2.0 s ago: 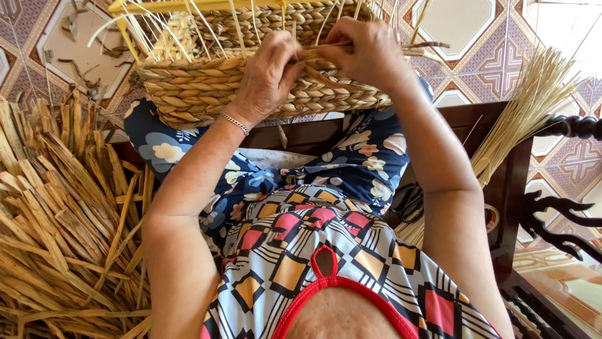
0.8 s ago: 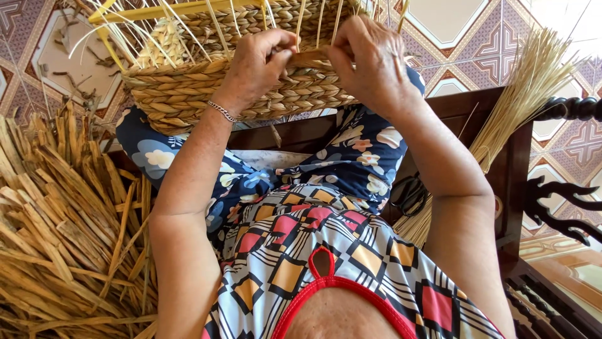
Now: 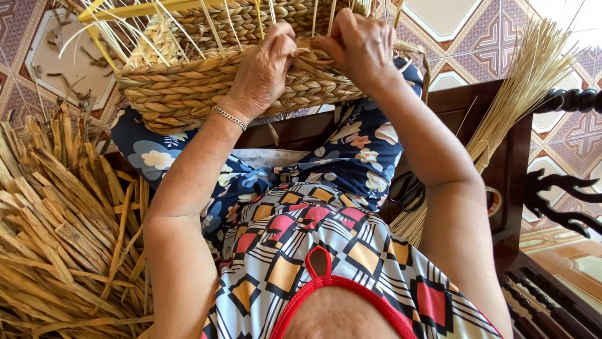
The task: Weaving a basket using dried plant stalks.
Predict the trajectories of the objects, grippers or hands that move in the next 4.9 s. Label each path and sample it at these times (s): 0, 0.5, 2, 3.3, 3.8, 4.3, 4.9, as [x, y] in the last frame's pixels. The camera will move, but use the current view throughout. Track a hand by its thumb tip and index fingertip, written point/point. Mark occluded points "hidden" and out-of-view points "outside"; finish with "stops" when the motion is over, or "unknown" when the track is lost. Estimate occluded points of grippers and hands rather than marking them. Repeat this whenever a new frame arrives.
dried plant stalk: [306, 45] [321, 48] [315, 40] [344, 47] [339, 36] [346, 32] [332, 47]
left hand: [292, 50]/[290, 49] [287, 19]/outside [301, 55]/[303, 48] [307, 47]/[321, 36] [335, 56]/[320, 55] [317, 48]/[316, 45] [314, 33]/[309, 28]
right hand: [313, 39]/[339, 36] [338, 54]/[346, 42] [319, 34]/[340, 33] [371, 41]/[384, 44] [365, 29]/[391, 17] [377, 10]/[382, 10] [343, 48]/[365, 37]

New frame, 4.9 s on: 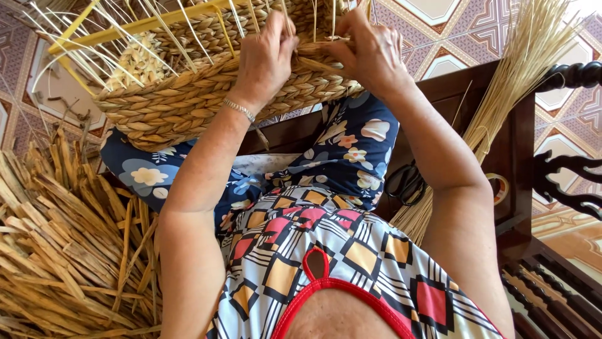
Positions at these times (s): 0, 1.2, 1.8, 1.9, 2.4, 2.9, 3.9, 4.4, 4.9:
dried plant stalk: [315, 47] [336, 38] [326, 45] [330, 46] [352, 48] [349, 25] [350, 38] [386, 36] [391, 75]
left hand: [296, 35]/[290, 30] [322, 49]/[318, 43] [311, 38]/[308, 45] [314, 30]/[311, 33] [320, 33]/[327, 26] [329, 42]/[323, 45] [328, 19]/[327, 12] [345, 28]/[349, 28] [363, 55]/[345, 42]
right hand: [325, 47]/[346, 34] [351, 29]/[360, 33] [337, 41]/[354, 35] [342, 45]/[356, 38] [384, 54]/[397, 52] [380, 1]/[388, 5] [350, 61]/[368, 41] [357, 64]/[361, 62] [357, 26]/[365, 21]

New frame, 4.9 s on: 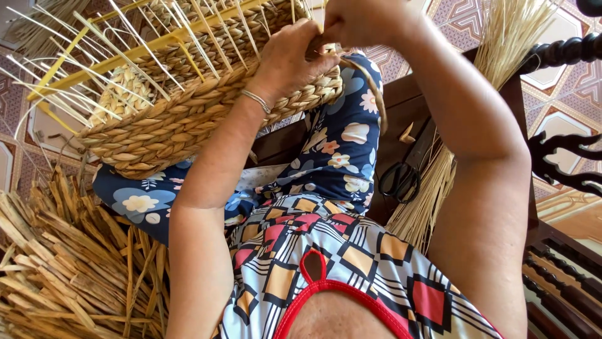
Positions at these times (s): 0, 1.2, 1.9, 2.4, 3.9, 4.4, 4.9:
woven rectangular basket: [207, 89] [192, 93] [257, 67] [255, 66] [197, 89] [198, 86] [202, 88]
dried plant stalk: [365, 73] [357, 60] [396, 64] [397, 75] [357, 67] [371, 96] [334, 53]
dried plant stalk: hidden hidden hidden hidden [328, 27] [399, 25] [337, 33]
left hand: [335, 57]/[315, 47] [223, 33]/[232, 38] [92, 231]/[65, 240] [97, 203]/[94, 204] [307, 33]/[304, 33] [294, 38]/[296, 30] [306, 28]/[315, 9]
right hand: [325, 30]/[332, 25] [320, 35]/[331, 36] [368, 41]/[376, 47] [367, 43]/[374, 48] unknown

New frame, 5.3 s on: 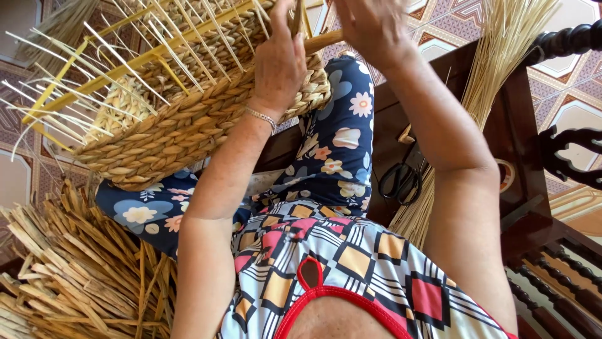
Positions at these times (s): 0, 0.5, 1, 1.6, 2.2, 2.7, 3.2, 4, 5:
woven rectangular basket: [199, 96] [199, 96] [200, 93] [199, 97] [196, 95] [204, 76] [192, 78] [184, 136] [215, 125]
dried plant stalk: [325, 40] [325, 42] [331, 43] [335, 46] [324, 44] hidden hidden [184, 200] [228, 182]
dried plant stalk: [315, 29] [308, 19] outside [350, 22] hidden hidden hidden [169, 162] [191, 131]
left hand: [298, 29]/[294, 9] [298, 46]/[304, 47] [314, 34]/[305, 44] [312, 29]/[302, 50] [308, 32]/[299, 47] unknown

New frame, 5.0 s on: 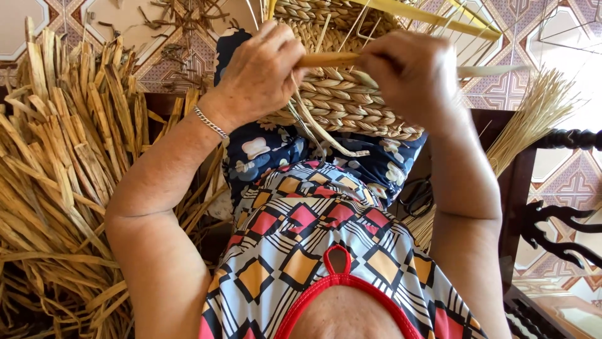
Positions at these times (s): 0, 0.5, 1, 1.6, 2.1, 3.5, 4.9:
woven rectangular basket: [343, 68] [353, 68] [347, 70] [351, 64] [359, 67] stops
dried plant stalk: [318, 127] [316, 123] [289, 92] [325, 61] [322, 61] [347, 93] [350, 79]
dried plant stalk: [331, 59] [325, 67] [352, 74] [435, 120] [334, 79] [362, 76] [348, 99]
left hand: [301, 68]/[293, 63] [301, 47]/[291, 50] [302, 17]/[294, 17] [314, 31]/[304, 49] [313, 80]/[331, 49] [331, 30]/[345, 5] [340, 55]/[340, 53]
right hand: [365, 49]/[368, 56] [332, 60]/[344, 65] [283, 114]/[308, 95] [339, 59]/[343, 60] [346, 46]/[348, 43] [346, 110]/[374, 96] [359, 89]/[375, 84]

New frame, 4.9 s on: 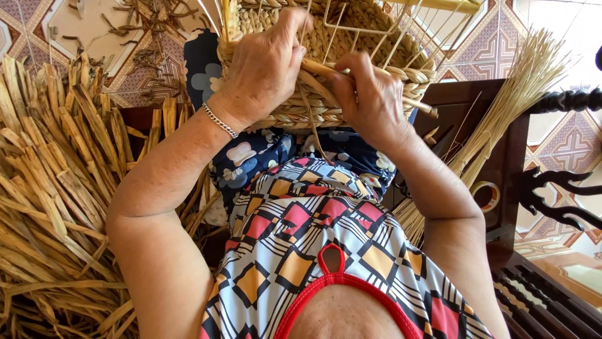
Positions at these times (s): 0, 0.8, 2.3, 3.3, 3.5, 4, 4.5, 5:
woven rectangular basket: [325, 58] [331, 61] [324, 64] [325, 64] [323, 66] [316, 64] [320, 63] [316, 68]
dried plant stalk: [318, 69] [334, 76] [349, 116] [356, 25] [365, 27] [334, 30] [324, 43] [346, 64]
dried plant stalk: [318, 89] [339, 71] [336, 73] hidden hidden hidden [332, 97] [342, 87]
left hand: [303, 45]/[302, 43] [311, 62]/[331, 52] [324, 54]/[316, 58] [328, 59]/[332, 48] [329, 68]/[331, 47] [311, 84]/[304, 89] [312, 41]/[315, 51] [314, 53]/[312, 69]
right hand: [329, 78]/[344, 71] [353, 77]/[355, 70] [351, 79]/[357, 76] [353, 61]/[351, 57] [347, 60]/[345, 48] [345, 55]/[342, 63] [351, 56]/[349, 53] [366, 76]/[374, 57]

